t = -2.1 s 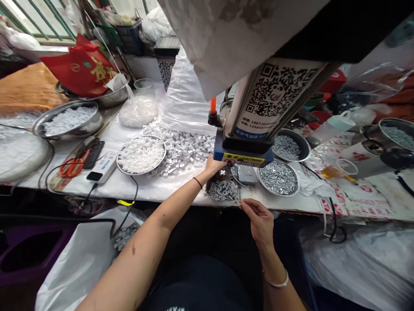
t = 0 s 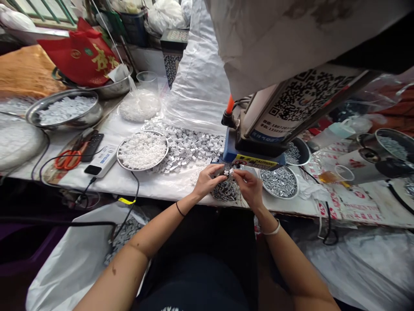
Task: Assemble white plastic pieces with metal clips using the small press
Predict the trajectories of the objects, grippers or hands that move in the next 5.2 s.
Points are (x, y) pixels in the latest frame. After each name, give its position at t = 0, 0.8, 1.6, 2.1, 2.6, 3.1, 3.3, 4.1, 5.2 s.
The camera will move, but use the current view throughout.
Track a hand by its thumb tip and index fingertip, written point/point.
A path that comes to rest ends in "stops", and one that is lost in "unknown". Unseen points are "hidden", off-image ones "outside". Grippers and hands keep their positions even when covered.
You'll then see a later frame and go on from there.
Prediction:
left hand: (227, 177)/(225, 166) (229, 175)/(231, 168) (225, 168)/(228, 166) (230, 170)/(227, 165) (226, 187)/(222, 185) (226, 185)/(226, 185) (227, 186)/(227, 186) (208, 161)/(208, 158) (219, 174)/(221, 173)
right hand: (234, 174)/(232, 172) (236, 174)/(228, 168) (270, 181)/(269, 182) (268, 179)/(268, 181) (270, 183)/(267, 181) (233, 187)/(233, 185) (227, 185)/(226, 185) (229, 195)/(229, 191) (224, 190)/(220, 186)

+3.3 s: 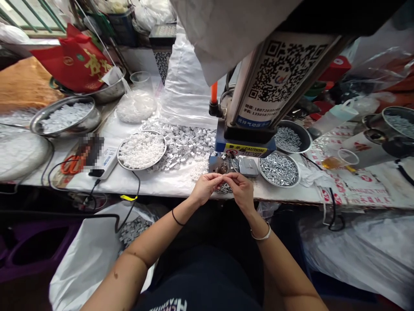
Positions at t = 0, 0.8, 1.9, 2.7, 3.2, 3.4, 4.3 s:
white plastic piece with metal clip: hidden hidden (218, 177) (231, 174) (225, 163) stops
left hand: (224, 177)/(225, 178) (207, 156)/(206, 153) (216, 167)/(219, 166) (222, 161)/(223, 158) (223, 162)/(225, 158) (223, 162)/(225, 158) (229, 169)/(223, 168)
right hand: (224, 177)/(224, 177) (227, 187)/(228, 183) (221, 182)/(218, 179) (232, 178)/(233, 173) (227, 162)/(226, 161) (227, 163)/(224, 162) (251, 181)/(243, 170)

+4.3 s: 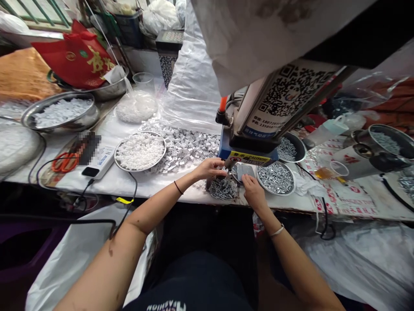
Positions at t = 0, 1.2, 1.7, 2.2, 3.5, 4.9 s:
left hand: (228, 175)/(222, 174) (226, 169)/(225, 163) (223, 184)/(223, 185) (221, 187)/(221, 188) (224, 184)/(222, 193) (218, 181)/(219, 184)
right hand: (249, 188)/(241, 177) (270, 180)/(271, 182) (270, 176)/(269, 175) (232, 189)/(230, 182) (223, 188)/(221, 184) (224, 187)/(220, 184)

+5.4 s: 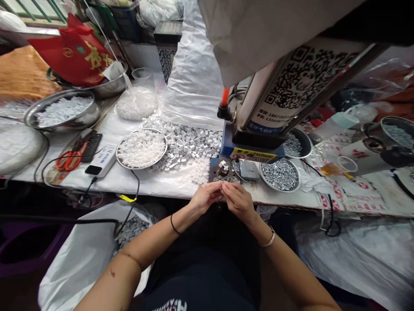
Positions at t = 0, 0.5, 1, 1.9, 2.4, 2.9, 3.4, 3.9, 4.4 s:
white plastic piece with metal clip: (223, 183) (227, 165) (226, 164) (226, 162) (227, 161) (228, 163) (232, 168) (233, 166) hidden
left hand: (222, 182)/(224, 185) (225, 162)/(228, 161) (229, 171)/(229, 161) (229, 169)/(227, 165) (231, 161)/(230, 160) (225, 162)/(225, 162) (232, 166)/(230, 165) (231, 166)/(229, 165) (229, 169)/(230, 170)
right hand: (224, 193)/(218, 187) (230, 165)/(228, 165) (229, 169)/(223, 168) (258, 168)/(264, 156) (246, 172)/(245, 167) (232, 163)/(231, 163) (235, 170)/(233, 167) (269, 169)/(268, 171) (297, 165)/(302, 169)

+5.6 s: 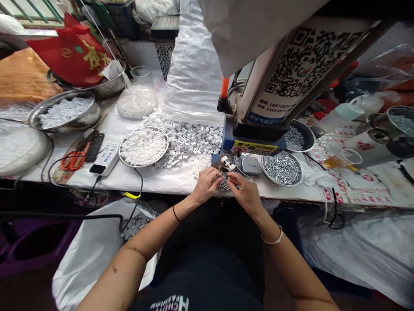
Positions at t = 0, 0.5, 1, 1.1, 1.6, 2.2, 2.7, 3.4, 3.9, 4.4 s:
white plastic piece with metal clip: hidden hidden hidden hidden (221, 178) (222, 181) (231, 160) stops
left hand: (223, 178)/(223, 180) (224, 178)/(225, 182) (201, 151)/(201, 152) (200, 152)/(201, 152) (220, 176)/(219, 175) (221, 179)/(222, 181) (223, 160)/(225, 155) (226, 158)/(229, 155) (230, 164)/(230, 156) (231, 165)/(232, 159)
right hand: (229, 182)/(225, 174) (225, 182)/(222, 178) (225, 189)/(226, 186) (232, 188)/(233, 185) (238, 181)/(238, 178) (225, 192)/(219, 184) (234, 161)/(233, 160) (231, 160)/(230, 160) (231, 163)/(225, 163) (252, 178)/(246, 166)

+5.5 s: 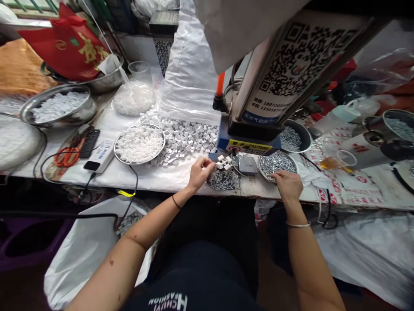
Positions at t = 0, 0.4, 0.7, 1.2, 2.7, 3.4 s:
left hand: (219, 165)/(216, 166) (218, 178)/(220, 180) (217, 176)/(218, 177) (223, 182)/(223, 180) (210, 162)/(213, 164) (207, 166)/(209, 162)
right hand: (274, 172)/(274, 175) (274, 170)/(274, 171) (230, 181)/(229, 177) (247, 188)/(247, 184) (226, 184)/(224, 181) (230, 185)/(231, 182)

